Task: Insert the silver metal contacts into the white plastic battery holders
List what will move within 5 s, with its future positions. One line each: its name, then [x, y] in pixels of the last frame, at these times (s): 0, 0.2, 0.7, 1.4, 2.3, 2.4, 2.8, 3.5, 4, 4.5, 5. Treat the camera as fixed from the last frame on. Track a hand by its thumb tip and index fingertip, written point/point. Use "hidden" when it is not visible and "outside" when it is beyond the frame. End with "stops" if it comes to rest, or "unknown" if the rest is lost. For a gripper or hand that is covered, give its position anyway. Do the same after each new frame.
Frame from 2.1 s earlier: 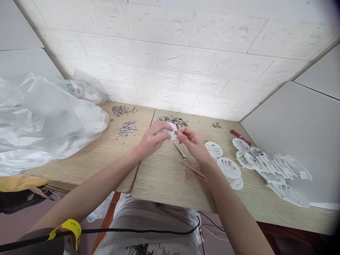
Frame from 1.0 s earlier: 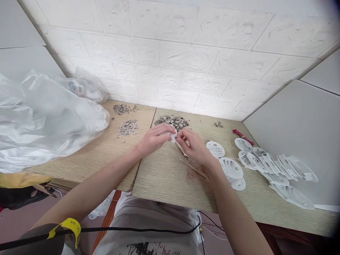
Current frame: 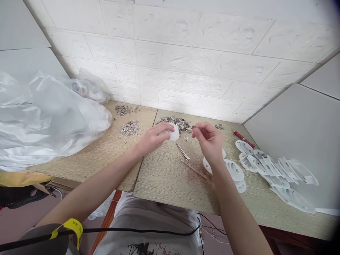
round white plastic battery holder: [173, 132] [174, 129] [174, 141] [174, 143] [174, 144] [174, 144] [174, 146] [174, 147] [174, 147] [173, 147] [179, 136]
small silver metal contact: [192, 128] [186, 129] [180, 131] [176, 136] [176, 136] [176, 136] hidden hidden hidden hidden hidden
left hand: [169, 135]/[169, 142] [169, 134]/[170, 139] [178, 137]/[175, 133] [178, 136]/[177, 140] [178, 136]/[177, 139] [178, 136]/[177, 139] [180, 138]/[178, 140] [178, 139]/[178, 141] [178, 140]/[178, 142] [178, 142]/[176, 142] [178, 133]/[181, 129]
right hand: [191, 129]/[191, 129] [187, 130]/[187, 131] [181, 133]/[180, 132] [178, 136]/[174, 137] [177, 137]/[176, 138] [177, 136]/[176, 139] [177, 137]/[176, 137] [177, 138]/[176, 137] [178, 138]/[176, 138] [177, 137]/[175, 137] [184, 131]/[184, 131]

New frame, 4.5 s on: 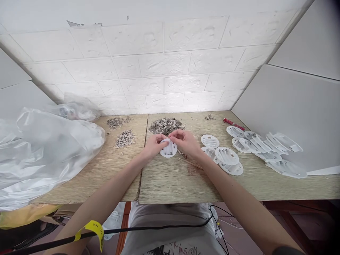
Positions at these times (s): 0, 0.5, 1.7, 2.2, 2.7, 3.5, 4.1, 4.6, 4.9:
round white plastic battery holder: [168, 148] [171, 136] [161, 134] [164, 137] [165, 137] [164, 135] [164, 135] [164, 136] [166, 138]
thin wooden stick: [191, 163] [191, 163] [182, 147] [171, 133] [173, 138] [172, 137] [173, 138] stops
left hand: [172, 142]/[170, 143] [169, 134]/[172, 129] [159, 124]/[164, 132] [162, 127]/[169, 134] [164, 129]/[169, 135] [162, 127]/[167, 134] [160, 126]/[166, 133] [163, 127]/[166, 134] [167, 130]/[167, 134]
right hand: [170, 138]/[168, 138] [175, 131]/[176, 131] [185, 148]/[185, 150] [174, 133]/[172, 139] [172, 137]/[172, 143] [172, 137]/[169, 141] [171, 138]/[169, 141] [172, 139]/[173, 146] [173, 141]/[174, 149]

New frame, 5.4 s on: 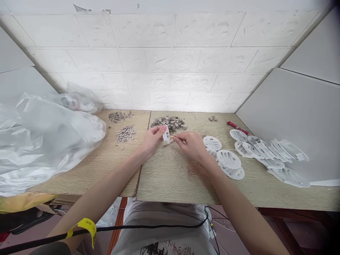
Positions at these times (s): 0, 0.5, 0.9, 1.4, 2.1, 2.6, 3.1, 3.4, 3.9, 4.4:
round white plastic battery holder: [166, 134] [163, 133] [164, 134] [164, 133] [166, 135] [162, 147] [172, 138] [164, 137] stops
left hand: [166, 125]/[167, 131] [160, 120]/[165, 131] [161, 121]/[165, 132] [160, 121]/[164, 132] [166, 126]/[167, 135] [171, 128]/[170, 133] [180, 147]/[180, 129] [168, 127]/[172, 126] [165, 124]/[169, 133] [163, 129]/[170, 136]
right hand: [175, 137]/[176, 146] [174, 138]/[170, 140] [173, 138]/[170, 140] [174, 138]/[172, 143] [175, 139]/[175, 147] [168, 145]/[169, 153] [175, 139]/[175, 145] [171, 139]/[171, 146] [170, 140]/[166, 138] [171, 140]/[168, 142]

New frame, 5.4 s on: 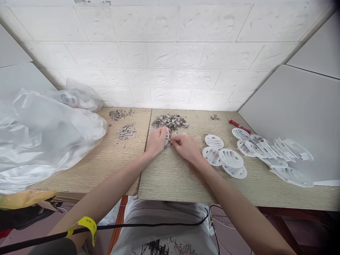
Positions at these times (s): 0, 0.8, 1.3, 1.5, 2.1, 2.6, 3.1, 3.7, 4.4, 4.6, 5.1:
round white plastic battery holder: [167, 137] [169, 137] [169, 137] hidden hidden hidden [168, 138] hidden hidden hidden [166, 129]
thin wooden stick: [173, 141] [173, 141] [175, 139] [175, 140] hidden hidden [174, 141] hidden hidden hidden [176, 132]
left hand: [166, 126]/[172, 134] [167, 128]/[172, 135] [167, 128]/[172, 134] [167, 128]/[172, 134] [166, 128]/[172, 135] [166, 129]/[172, 136] [165, 128]/[171, 135] [165, 128]/[172, 136] [166, 128]/[173, 136] [166, 128]/[172, 135] [163, 120]/[169, 123]
right hand: [173, 141]/[169, 145] [173, 141]/[171, 147] [173, 142]/[170, 143] [173, 142]/[170, 142] [172, 142]/[171, 144] [172, 143]/[171, 145] [173, 142]/[171, 144] [172, 142]/[171, 144] [172, 142]/[171, 144] [172, 142]/[172, 144] [176, 132]/[177, 138]

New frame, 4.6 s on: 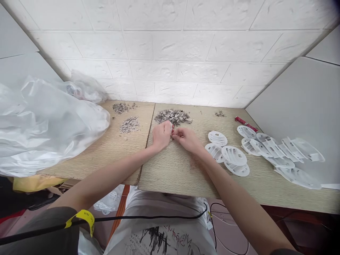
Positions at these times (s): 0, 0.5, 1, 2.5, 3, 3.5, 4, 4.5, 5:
round white plastic battery holder: hidden [169, 124] [179, 127] [170, 127] [166, 128] stops
thin wooden stick: hidden [178, 127] [187, 125] [185, 117] hidden hidden hidden hidden hidden
left hand: [168, 122]/[175, 130] [165, 114]/[172, 117] [178, 122]/[175, 120] [170, 118]/[172, 121] [164, 119]/[167, 122] [167, 119]/[170, 124] [165, 116]/[170, 122] [161, 117]/[166, 125] [161, 115]/[166, 123]
right hand: [174, 136]/[173, 139] [178, 127]/[179, 133] [182, 123]/[187, 131] [200, 101]/[188, 117] [193, 111]/[188, 123] [185, 102]/[183, 123] [186, 98]/[184, 123] [180, 100]/[176, 126] [192, 98]/[184, 125]

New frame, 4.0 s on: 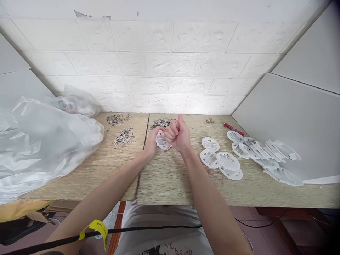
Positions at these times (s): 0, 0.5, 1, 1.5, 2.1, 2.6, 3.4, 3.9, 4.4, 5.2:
left hand: [160, 127]/[165, 132] [156, 128]/[161, 135] [157, 126]/[161, 133] [157, 126]/[162, 133] [155, 127]/[160, 135] [153, 128]/[158, 133] unknown
right hand: [179, 110]/[179, 133] [174, 113]/[172, 136] [184, 110]/[178, 134] [184, 111]/[179, 134] [176, 113]/[173, 136] [182, 113]/[174, 134] [192, 114]/[185, 132] [190, 114]/[180, 133] [185, 114]/[177, 135] [191, 114]/[183, 135]

